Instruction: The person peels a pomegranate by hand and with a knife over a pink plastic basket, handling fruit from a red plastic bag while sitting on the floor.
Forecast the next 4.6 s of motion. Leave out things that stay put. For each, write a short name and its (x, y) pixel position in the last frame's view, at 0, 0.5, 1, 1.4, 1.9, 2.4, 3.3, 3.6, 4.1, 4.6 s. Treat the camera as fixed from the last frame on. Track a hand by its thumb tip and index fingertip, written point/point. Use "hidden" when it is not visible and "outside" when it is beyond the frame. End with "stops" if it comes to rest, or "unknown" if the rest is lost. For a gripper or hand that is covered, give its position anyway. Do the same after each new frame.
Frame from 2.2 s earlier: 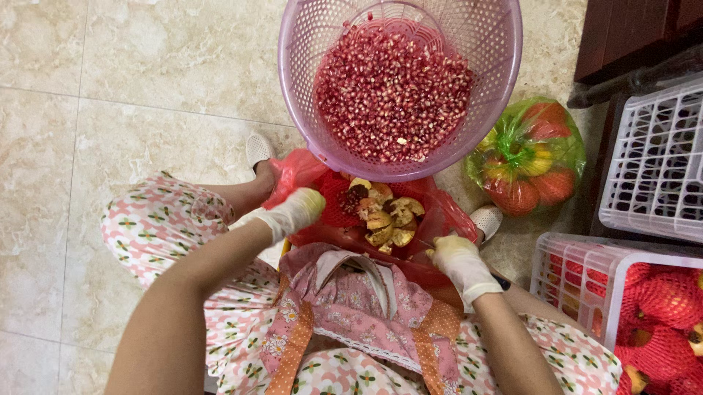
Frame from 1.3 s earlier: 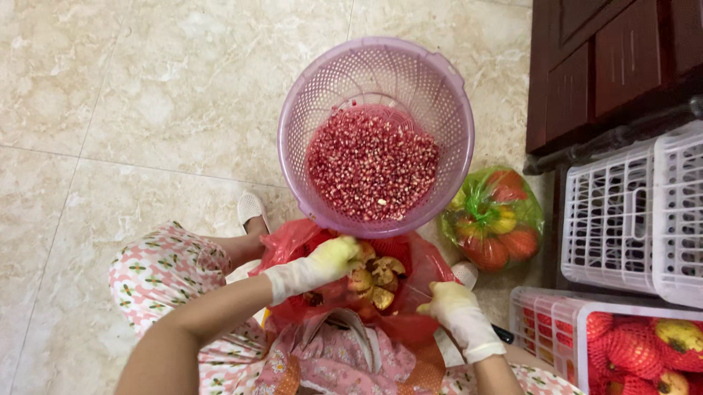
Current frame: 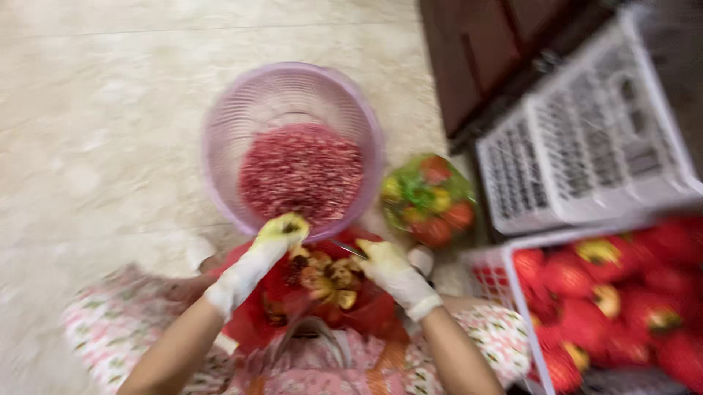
black-handled knife: (371, 260) (520, 311) (668, 361) (614, 340) (505, 301) (446, 281) (355, 252) (351, 252) (358, 255) (354, 235)
yellow pomegranate: hidden outside (659, 347) (606, 321) (472, 261) (307, 239) (274, 197) (274, 194) (287, 197) (286, 204)
red foam net sleeve: hidden outside (658, 348) (600, 320) (463, 256) (350, 270) (318, 282) stops
left hand: (305, 235)/(306, 231) (330, 266)/(334, 250) (389, 248)/(391, 238) (428, 246)/(431, 240) (434, 235)/(444, 221) (299, 215)/(323, 211) (308, 214)/(292, 181) (312, 215)/(290, 179) (310, 219)/(294, 181) (283, 191)/(312, 193)
right hand: (353, 258)/(358, 247) (539, 234)/(549, 225) (632, 330)/(688, 370) (595, 319)/(604, 322) (477, 253)/(482, 242) (376, 257)/(374, 234) (327, 217)/(328, 200) (330, 208)/(324, 200) (326, 218)/(323, 204) (333, 228)/(324, 201)

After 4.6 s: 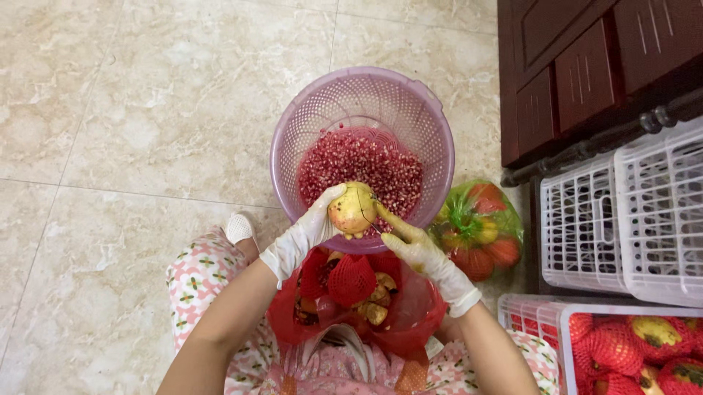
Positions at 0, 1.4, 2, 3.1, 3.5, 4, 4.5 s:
black-handled knife: (406, 250) (401, 247) (397, 243) (390, 250) (404, 244) (391, 261) (383, 243)
yellow pomegranate: (353, 207) (352, 207) (351, 209) (358, 209) (336, 184) (304, 190) (304, 190)
pomegranate rind cap: hidden hidden hidden (373, 183) (395, 187) (363, 205) (371, 209)
left hand: (337, 187)/(364, 194) (349, 205)/(351, 182) (335, 184)/(365, 200) (345, 193)/(361, 197) (352, 202)/(330, 166) (363, 189)/(365, 189) (370, 188)/(367, 191)
right hand: (385, 238)/(382, 208) (378, 236)/(377, 206) (378, 232)/(378, 205) (387, 197)/(381, 215) (409, 195)/(403, 221) (379, 209)/(378, 239) (375, 205)/(376, 207)

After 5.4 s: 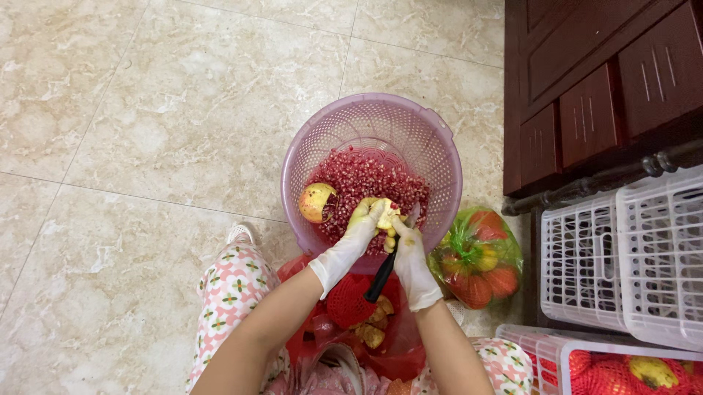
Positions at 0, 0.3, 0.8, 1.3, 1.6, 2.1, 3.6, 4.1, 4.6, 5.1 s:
black-handled knife: (395, 252) (406, 255) (410, 264) (429, 272) (432, 300) (433, 308) (408, 283) (415, 274) (395, 287) (400, 274)
yellow pomegranate: (319, 203) (319, 203) (319, 203) (319, 203) (319, 203) (319, 203) (375, 214) (368, 221) (377, 209) (373, 213)
red foam net sleeve: (350, 302) (350, 302) (350, 302) (350, 302) (350, 302) (393, 302) (405, 317) stops
pomegranate rind cap: (386, 214) (399, 212) (386, 227) (405, 230) (388, 279) hidden hidden hidden hidden hidden
left hand: (379, 203)/(384, 203) (380, 208)/(383, 197) (386, 211)/(389, 209) (351, 238)/(347, 230) (351, 221)/(350, 220) (360, 276)/(366, 269) (378, 205)/(375, 193) (362, 192)/(384, 210) (380, 205)/(368, 181) (366, 192)/(376, 193)
right hand: (395, 218)/(395, 219) (408, 214)/(410, 216) (391, 224)/(393, 225) (412, 233)/(415, 232) (400, 279)/(401, 277) (407, 269)/(398, 260) (389, 244)/(392, 219) (396, 247)/(402, 220) (388, 243)/(381, 226) (386, 249)/(393, 221)

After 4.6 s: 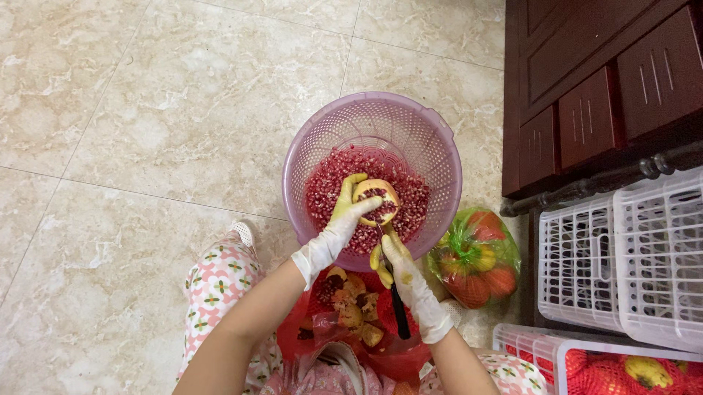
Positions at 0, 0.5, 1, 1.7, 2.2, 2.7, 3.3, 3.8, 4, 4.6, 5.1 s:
black-handled knife: (392, 281) (398, 268) (402, 284) (398, 268) (408, 272) (401, 275) (417, 263) (407, 274) (405, 273) (414, 264) (391, 249)
left hand: (378, 200)/(367, 176) (364, 186)/(375, 188) (365, 189)/(358, 184) (368, 190)/(378, 188) (366, 186)/(370, 184) (374, 193)/(366, 180) (357, 182)/(368, 183) (375, 195)/(366, 174) (379, 201)/(371, 178) (359, 182)/(367, 183) (379, 209)/(366, 188)
right hand: (386, 237)/(379, 221) (384, 243)/(392, 216) (383, 239)/(386, 218) (384, 241)/(393, 212) (386, 243)/(394, 219) (384, 236)/(391, 210) (391, 236)/(397, 211) (395, 234)/(383, 221) (392, 232)/(388, 222) (399, 225)/(401, 211) (389, 195)/(385, 198)

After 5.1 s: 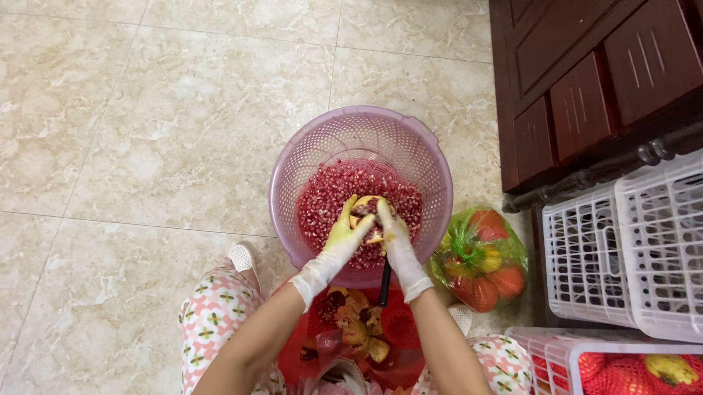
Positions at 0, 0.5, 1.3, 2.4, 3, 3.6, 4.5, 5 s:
black-handled knife: (388, 259) (388, 255) (392, 257) (394, 273) (390, 271) (380, 262) (386, 244) (399, 241)
yellow pomegranate: (369, 219) (363, 216) (363, 225) (354, 237) (351, 231) (345, 228) (360, 220) (362, 213)
left hand: (371, 220)/(356, 199) (340, 194)/(358, 198) (360, 208)/(351, 199) (367, 261)/(336, 210) (353, 244)/(358, 205) (343, 254)/(352, 208) (361, 207)/(356, 200) (351, 190)/(358, 202)
right hand: (381, 204)/(378, 207) (390, 198)/(376, 213) (374, 206)/(393, 203) (385, 217)/(365, 231) (364, 247)/(361, 231) (356, 250)/(358, 229) (352, 240)/(372, 204) (368, 236)/(367, 192)

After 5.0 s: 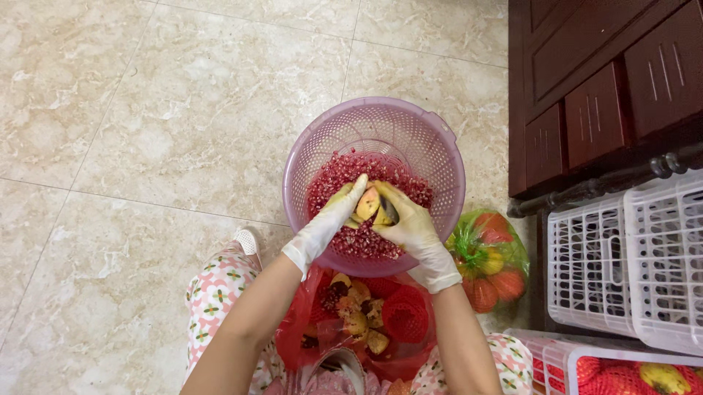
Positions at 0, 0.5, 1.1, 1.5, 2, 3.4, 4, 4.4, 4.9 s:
black-handled knife: (406, 235) (402, 284) (399, 273) (406, 278) (442, 232) (411, 204) (418, 209) (389, 230) (426, 219)
yellow pomegranate: (371, 205) (364, 191) (345, 188) (350, 188) (389, 192) (375, 198) (375, 194) (371, 202) (368, 205)
pink plastic basket: (373, 187) (371, 185) (345, 173) (336, 180) (373, 191) stops
left hand: (362, 182)/(366, 194) (359, 199)/(342, 178) (346, 193)/(340, 183) (335, 173)/(346, 178) (367, 187)/(382, 187) (365, 202)/(375, 195) (364, 198)/(374, 193) (375, 200)/(379, 197) (358, 195)/(367, 191)
right hand: (376, 228)/(379, 184) (374, 275)/(370, 262) (371, 267)/(370, 263) (378, 272)/(373, 265) (433, 242)/(434, 225) (395, 251)/(390, 248) (399, 247)/(392, 251) (392, 241)/(382, 242) (396, 243)/(384, 245)

